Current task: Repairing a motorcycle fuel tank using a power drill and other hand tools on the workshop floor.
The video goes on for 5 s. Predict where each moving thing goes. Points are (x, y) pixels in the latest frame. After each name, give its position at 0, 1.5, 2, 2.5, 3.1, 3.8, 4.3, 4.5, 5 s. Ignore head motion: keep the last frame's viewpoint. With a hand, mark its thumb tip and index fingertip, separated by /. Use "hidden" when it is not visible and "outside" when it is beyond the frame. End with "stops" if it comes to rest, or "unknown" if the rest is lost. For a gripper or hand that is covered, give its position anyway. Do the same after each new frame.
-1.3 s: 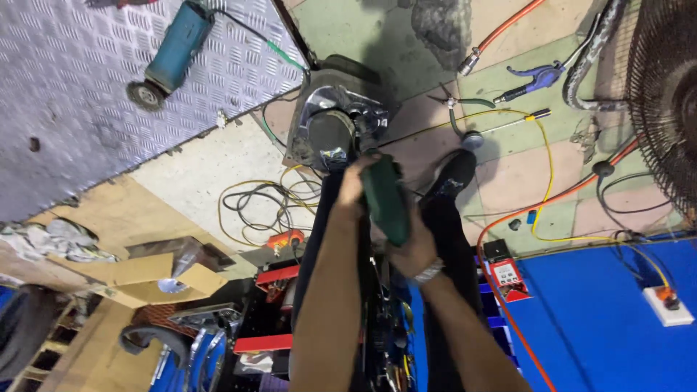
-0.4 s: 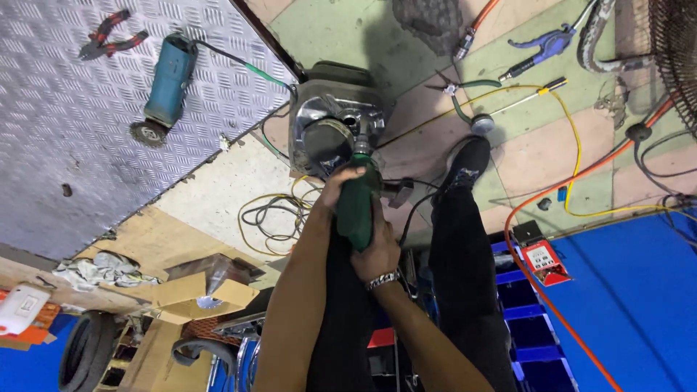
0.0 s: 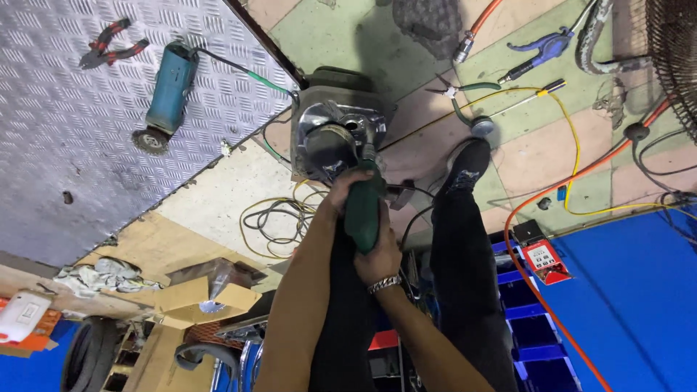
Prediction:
green power drill: (365, 204) (317, 186) (259, 143) (307, 177) (352, 165) (355, 196) (350, 201) stops
left hand: (368, 186)/(373, 173) (323, 169)/(323, 149) (330, 184)/(313, 149) (335, 175)/(326, 153) (345, 142)/(356, 132) (355, 177)/(357, 172) stops
right hand: (365, 247)/(385, 204) (309, 242)/(331, 193) (225, 166)/(256, 131) (303, 217)/(315, 192) (356, 218)/(372, 178) (375, 235)/(371, 193) (364, 236)/(364, 190) stops

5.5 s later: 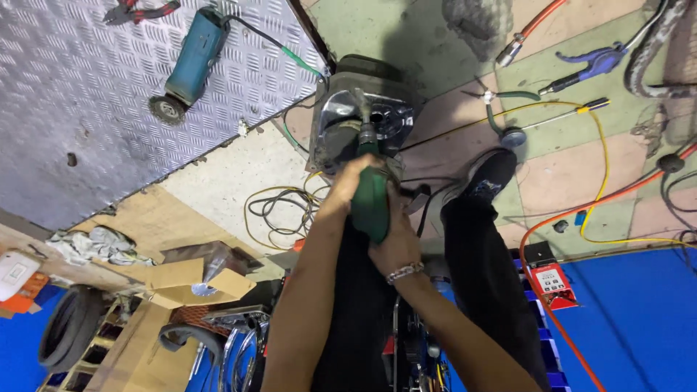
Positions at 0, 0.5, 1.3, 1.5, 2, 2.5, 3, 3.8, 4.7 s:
green power drill: (370, 194) (333, 135) (393, 220) (410, 238) (450, 240) (457, 277) (484, 288) (414, 254) (400, 209)
left hand: (386, 164)/(381, 168) (319, 154)/(345, 109) (396, 177)/(393, 180) (417, 206)/(411, 201) (472, 237)/(448, 213) (457, 264)/(440, 247) (476, 261)/(457, 245) (402, 231)/(391, 217) (379, 191)/(383, 172)
right hand: (377, 241)/(392, 189) (297, 175)/(348, 148) (388, 260)/(417, 223) (392, 277)/(432, 229) (437, 263)/(460, 237) (438, 287)/(461, 268) (470, 307)/(481, 281) (417, 293)/(433, 249) (390, 237)/(414, 212)

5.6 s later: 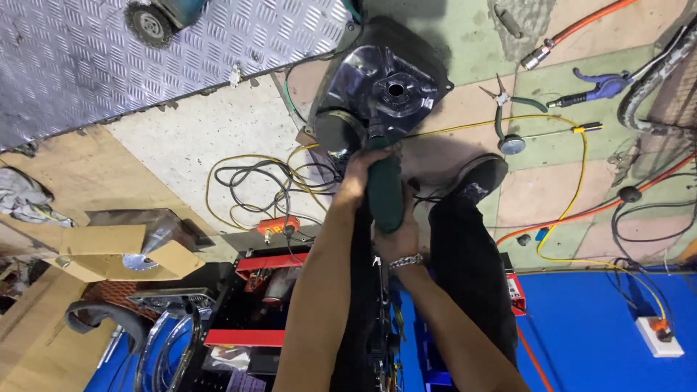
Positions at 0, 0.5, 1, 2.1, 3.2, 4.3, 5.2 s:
green power drill: (383, 182) (359, 185) (361, 186) (373, 190) (375, 184) (381, 185) (381, 186)
left hand: (389, 155)/(391, 147) (357, 168)/(361, 153) (353, 159)/(367, 159) (372, 177)/(375, 166) (370, 170)/(374, 163) (381, 169)/(379, 157) (381, 163)/(382, 156)
right hand: (376, 213)/(404, 184) (357, 230)/(381, 190) (358, 235)/(383, 191) (378, 233)/(400, 190) (375, 224)/(401, 183) (382, 223)/(404, 181) (383, 224)/(405, 183)

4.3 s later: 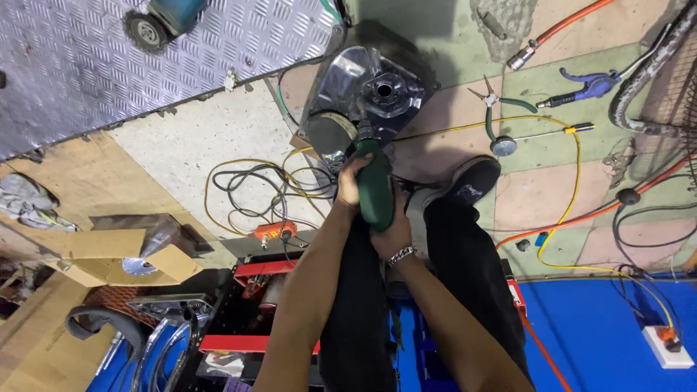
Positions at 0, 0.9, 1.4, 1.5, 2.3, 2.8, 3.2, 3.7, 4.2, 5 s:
green power drill: (374, 183) (374, 184) (373, 184) (373, 186) (382, 183) (384, 185) (387, 188) (387, 180) (380, 174) (380, 165)
left hand: (373, 167)/(372, 156) (373, 162)/(375, 155) (377, 172)/(373, 154) (376, 172)/(375, 157) (378, 158)/(381, 152) (377, 156)/(387, 153) (383, 158)/(390, 153) (389, 147)/(389, 138) (381, 145)/(381, 140) (384, 134)/(382, 129)
right hand: (373, 219)/(394, 177) (374, 220)/(396, 180) (374, 222)/(396, 178) (373, 223)/(396, 178) (382, 224)/(404, 178) (381, 223)/(404, 175) (385, 225)/(408, 179) (383, 222)/(413, 177) (378, 217)/(406, 169) (372, 210)/(406, 168)

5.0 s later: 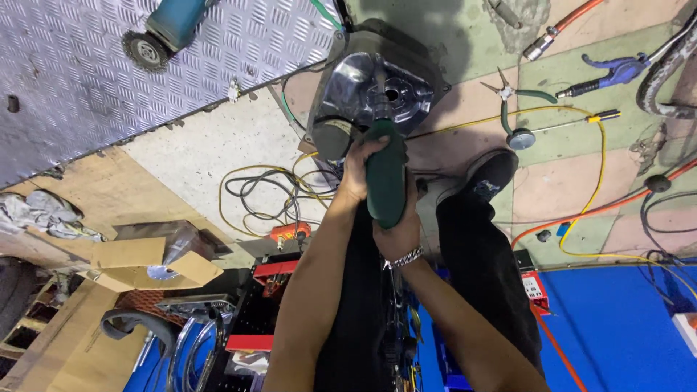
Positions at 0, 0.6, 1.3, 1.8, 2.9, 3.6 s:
green power drill: (386, 172) (370, 175) (441, 242) (496, 245) (523, 189) (530, 173)
left hand: (387, 141)/(387, 135) (361, 150)/(359, 143) (438, 241)/(445, 216) (491, 250)/(480, 232) (511, 203)/(489, 195) (501, 209)/(493, 174)
right hand: (380, 218)/(412, 174) (375, 217)/(397, 172) (423, 261)/(447, 230) (509, 237)/(493, 230) (529, 177)/(519, 175) (509, 189)/(512, 176)

